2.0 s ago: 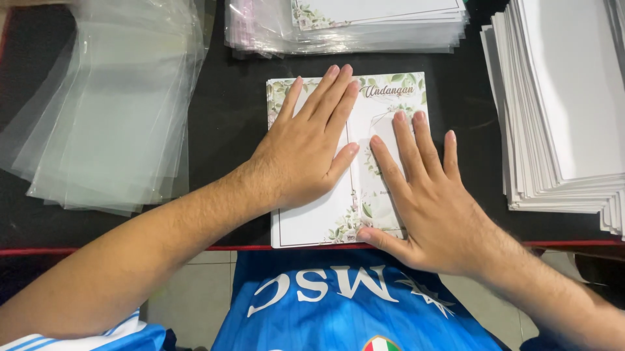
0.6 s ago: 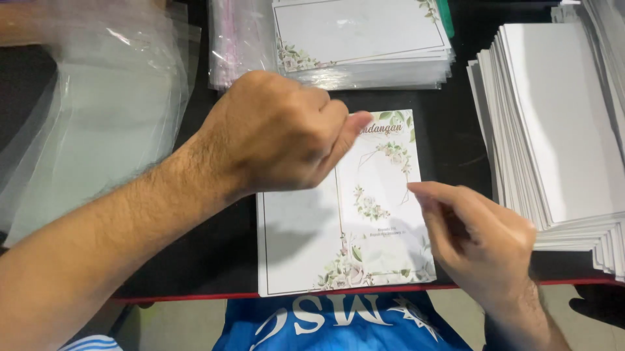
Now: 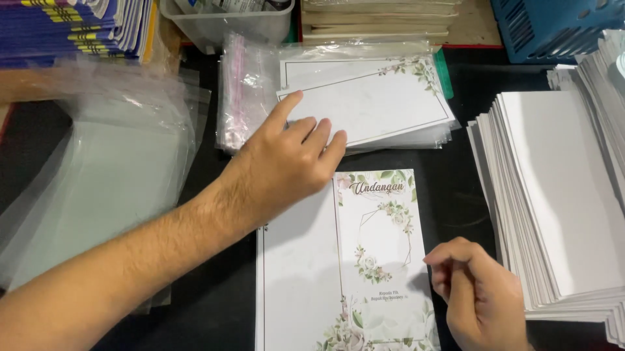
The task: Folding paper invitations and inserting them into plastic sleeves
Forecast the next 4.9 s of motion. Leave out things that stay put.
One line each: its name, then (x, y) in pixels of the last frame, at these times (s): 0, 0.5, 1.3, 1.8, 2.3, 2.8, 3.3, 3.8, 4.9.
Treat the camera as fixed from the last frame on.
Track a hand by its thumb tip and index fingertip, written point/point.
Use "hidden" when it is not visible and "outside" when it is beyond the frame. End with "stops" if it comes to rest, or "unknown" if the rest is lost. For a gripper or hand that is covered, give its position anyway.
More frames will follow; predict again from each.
floral invitation card: (369, 102) (446, 175) (468, 202) (465, 204) (461, 206) (486, 195) (484, 196) (481, 190) (226, 256)
clear plastic sleeve: (347, 105) (427, 184) (435, 212) (435, 216) (434, 218) (441, 217) (440, 222) (433, 217) (439, 207)
left hand: (308, 133)/(330, 137) (333, 206)/(351, 179) (299, 244)/(300, 234) (292, 232)/(292, 232) (303, 261)/(310, 245) (297, 237)/(300, 223) (300, 239)/(263, 247) (335, 263)/(337, 247) (131, 290)/(110, 247)
right hand: (462, 264)/(429, 266) (493, 272)/(490, 189) (489, 240)/(514, 207) (468, 242)/(485, 255) (453, 260)/(478, 191) (467, 248)/(459, 278) (463, 251)/(452, 263) (461, 253)/(459, 276) (506, 229)/(519, 200)

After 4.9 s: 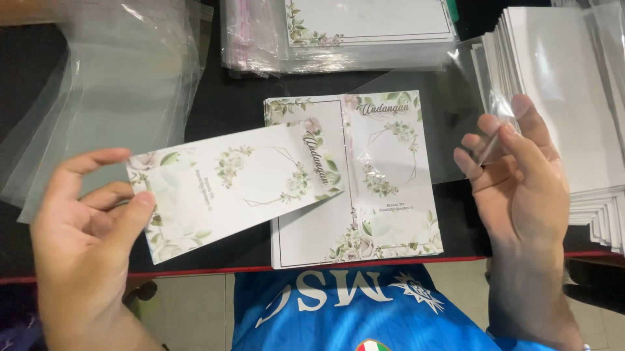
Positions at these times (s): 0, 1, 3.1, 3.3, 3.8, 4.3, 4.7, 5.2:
floral invitation card: (234, 185) (363, 163) (363, 163) (363, 163) (354, 172) (356, 170) (373, 163) (387, 173)
clear plastic sleeve: (439, 127) (497, 205) (112, 129) stops
left hand: (150, 197)/(125, 157) (403, 221)/(422, 188) (241, 172)/(226, 115) (295, 216)/(291, 132) (296, 211)/(313, 123) (298, 156)/(309, 108) (282, 145)/(305, 69) (299, 154)/(319, 127)
right hand: (504, 132)/(517, 103) (548, 174)/(535, 115) unknown

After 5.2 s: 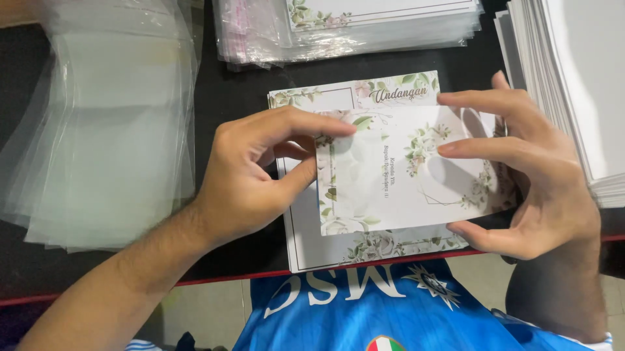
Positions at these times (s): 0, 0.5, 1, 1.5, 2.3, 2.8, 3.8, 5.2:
floral invitation card: (415, 168) (413, 124) (365, 177) (365, 177) (363, 174) stops
left hand: (321, 155)/(342, 124) (341, 192)/(345, 184) (371, 322)/(382, 273) (302, 132)/(284, 80) (301, 138)/(296, 92) (300, 136)/(300, 96) (363, 187)/(360, 117) (374, 256)/(367, 253)
right hand: (452, 226)/(448, 151) (489, 141)/(502, 127) (465, 133)/(457, 135) (423, 275)/(451, 143) (402, 272)/(429, 158) (405, 272)/(420, 180) (376, 266)/(378, 238) (360, 219)/(340, 151)

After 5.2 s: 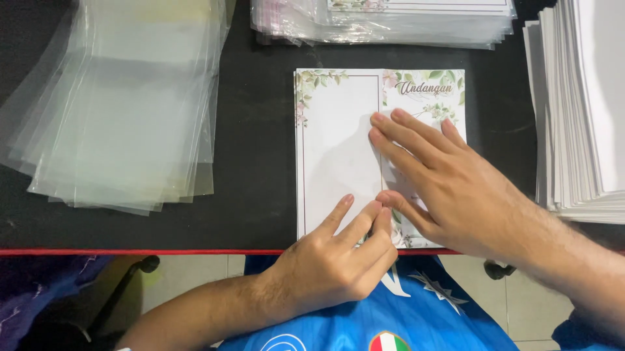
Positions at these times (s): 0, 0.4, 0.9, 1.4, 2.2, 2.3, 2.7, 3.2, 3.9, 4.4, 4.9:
left hand: (393, 236)/(386, 234) (391, 247)/(388, 244) (398, 248)/(385, 250) (393, 248)/(385, 245) (372, 216)/(385, 164) (375, 200)/(391, 141) (385, 180)/(394, 98) (348, 99)/(336, 52) (334, 99)/(329, 61) (339, 95)/(326, 45) (366, 139)/(361, 86)
right hand: (382, 200)/(370, 132) (369, 180)/(367, 84) (366, 144)/(365, 67) (364, 114)/(352, 47) (382, 226)/(383, 118) (380, 233)/(387, 116) (378, 223)/(390, 121) (411, 267)/(429, 143) (419, 259)/(433, 144) (422, 259)/(437, 144) (418, 249)/(418, 164)

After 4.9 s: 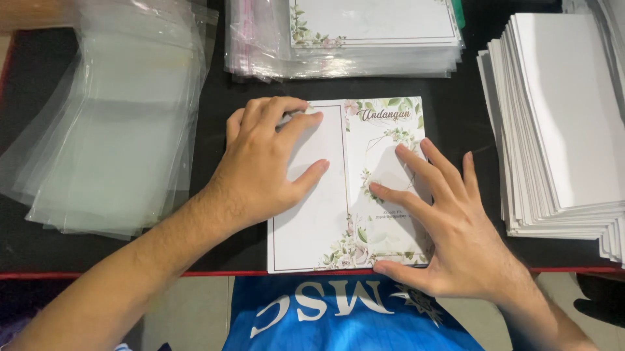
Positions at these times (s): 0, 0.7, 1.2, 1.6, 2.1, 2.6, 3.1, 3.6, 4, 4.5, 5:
floral invitation card: (374, 20) (376, 24) (370, 24) outside (469, 140) (502, 140) (511, 145) (509, 148) (508, 146) (455, 146) (217, 78)
clear plastic sleeve: (347, 22) (352, 28) (345, 26) outside (446, 138) (481, 140) (480, 140) (478, 143) (476, 142) (472, 150) (470, 127)
left hand: (326, 167)/(319, 120) (327, 59)/(349, 55) (316, 48)/(325, 75) outside/(346, 7) (415, 229)/(425, 153) (345, 137)/(356, 108) (344, 136)/(333, 132) (324, 128)/(345, 131) (349, 151)/(359, 133) (353, 155)/(347, 150) (111, 37)/(117, 10)
right hand: (377, 270)/(373, 189) (410, 226)/(408, 167) (444, 197)/(436, 173) (461, 196)/(458, 167) (485, 166)/(465, 168) (511, 171)/(492, 159) (497, 167)/(504, 158) (496, 169)/(484, 184) (499, 178)/(494, 190) (492, 179)/(489, 163) (525, 167)/(554, 116)

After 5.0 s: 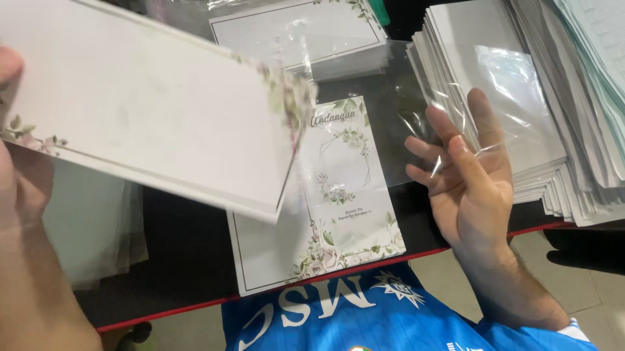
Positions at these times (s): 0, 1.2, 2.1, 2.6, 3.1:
floral invitation card: (151, 107) (322, 214) stops
clear plastic sleeve: (405, 115) (351, 139) (102, 193) (83, 198) (65, 180)
left hand: (21, 85)/(24, 56) (240, 128)/(240, 117) outside (43, 182)/outside outside
right hand: (458, 144)/(475, 93) (411, 173)/(405, 114) (371, 236)/(347, 205) (390, 210)/(370, 200) (371, 218)/(351, 209)

